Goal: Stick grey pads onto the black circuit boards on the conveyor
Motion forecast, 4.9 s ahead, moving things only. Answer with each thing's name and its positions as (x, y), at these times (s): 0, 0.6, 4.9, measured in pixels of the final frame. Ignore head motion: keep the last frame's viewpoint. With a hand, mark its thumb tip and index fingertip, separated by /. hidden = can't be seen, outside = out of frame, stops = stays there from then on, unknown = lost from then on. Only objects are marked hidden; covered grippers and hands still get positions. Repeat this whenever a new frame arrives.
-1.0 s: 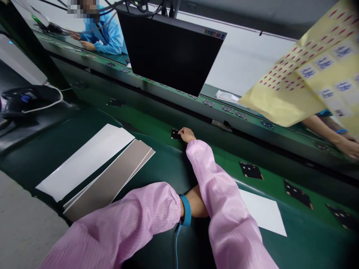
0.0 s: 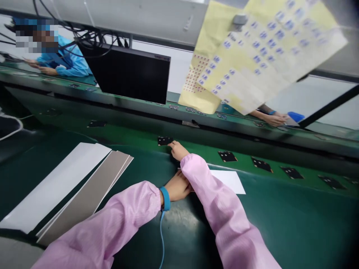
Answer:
left hand: (192, 186)/(196, 178) (232, 184)/(226, 179) (232, 177)/(220, 132)
right hand: (173, 149)/(168, 144) (205, 153)/(203, 153) (219, 153)/(221, 127)

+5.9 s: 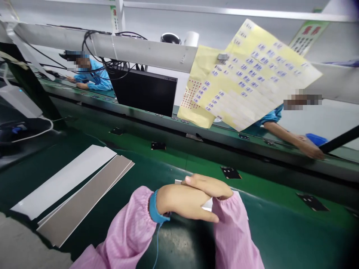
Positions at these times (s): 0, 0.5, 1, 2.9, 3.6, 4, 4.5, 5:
small grey pad: hidden hidden hidden hidden (192, 197) (192, 197) (205, 177) (207, 161)
right hand: (181, 176)/(188, 193) (190, 160)/(179, 152) unknown

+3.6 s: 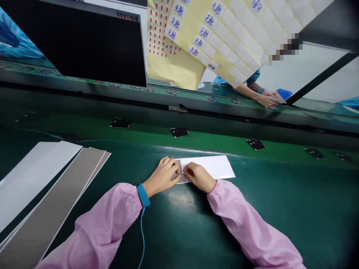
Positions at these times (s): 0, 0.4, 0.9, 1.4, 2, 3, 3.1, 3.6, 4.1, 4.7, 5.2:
small grey pad: (184, 173) (183, 173) (194, 150) (194, 132) (200, 133) hidden hidden hidden hidden hidden hidden
small grey pad: hidden hidden hidden hidden hidden hidden hidden (182, 172) (182, 171) (182, 131) (181, 129)
right hand: (186, 173)/(184, 174) (185, 172)/(184, 174) (195, 148)/(196, 151) (195, 131)/(195, 132) (201, 132)/(199, 132) (185, 173)/(182, 173) (185, 172)/(183, 172) (184, 172)/(184, 173) (184, 169)/(184, 171) (183, 129)/(183, 130) (182, 128)/(182, 130)

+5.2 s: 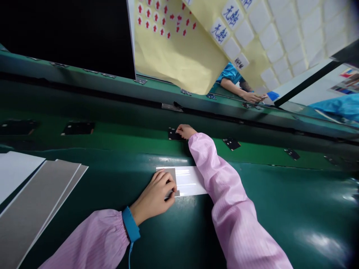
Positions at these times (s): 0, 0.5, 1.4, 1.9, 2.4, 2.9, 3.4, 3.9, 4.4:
small grey pad: hidden hidden (177, 186) (175, 187) (158, 159) (128, 132) (135, 133) hidden hidden
left hand: (171, 192)/(176, 193) (171, 193)/(176, 193) (170, 190)/(174, 190) (171, 191)/(173, 190) (171, 191)/(172, 190) (173, 195)/(175, 182) (173, 194)/(172, 181) (170, 192)/(170, 188) (168, 189)/(171, 188)
right hand: (177, 132)/(177, 133) (185, 133)/(182, 132) (180, 188)/(176, 189) (179, 186)/(177, 189) (161, 156)/(161, 159) (129, 131)/(129, 133) (136, 133)/(136, 132) (156, 141)/(148, 134) (178, 186)/(176, 188)

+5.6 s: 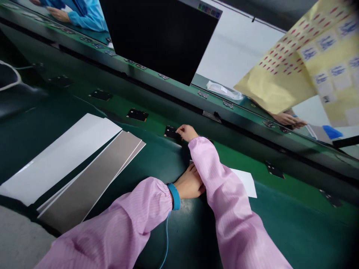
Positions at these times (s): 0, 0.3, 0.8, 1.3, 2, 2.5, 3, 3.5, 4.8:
small grey pad: (177, 132) (177, 132) (183, 135) (188, 138) hidden hidden hidden hidden hidden
left hand: (204, 186)/(206, 180) (204, 186)/(206, 184) (206, 186)/(209, 177) (205, 185)/(207, 179) (203, 183)/(205, 183) (205, 183)/(203, 179) (209, 184)/(207, 175) (210, 190)/(213, 178) (209, 193)/(214, 179)
right hand: (178, 131)/(177, 133) (179, 132)/(177, 134) (183, 134)/(183, 136) (190, 137)/(188, 139) (197, 145)/(194, 143) (208, 168)/(207, 157) (204, 172)/(204, 169) (210, 172)/(208, 171) (213, 170)/(209, 171)

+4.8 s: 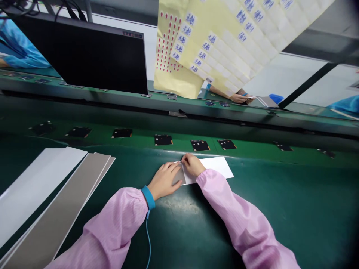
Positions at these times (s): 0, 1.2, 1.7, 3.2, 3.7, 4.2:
small grey pad: (182, 162) (177, 138) (181, 141) hidden hidden hidden
small grey pad: hidden hidden hidden (180, 163) (174, 145) (171, 137)
right hand: (184, 161)/(182, 162) (178, 139)/(176, 137) (187, 146)/(181, 140) (181, 162)/(179, 163) (176, 144)/(175, 145) (172, 136)/(172, 137)

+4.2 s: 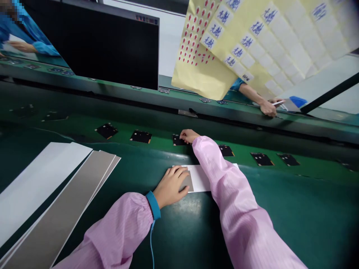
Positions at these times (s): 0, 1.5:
right hand: (181, 138)/(181, 138) (195, 178)/(191, 175)

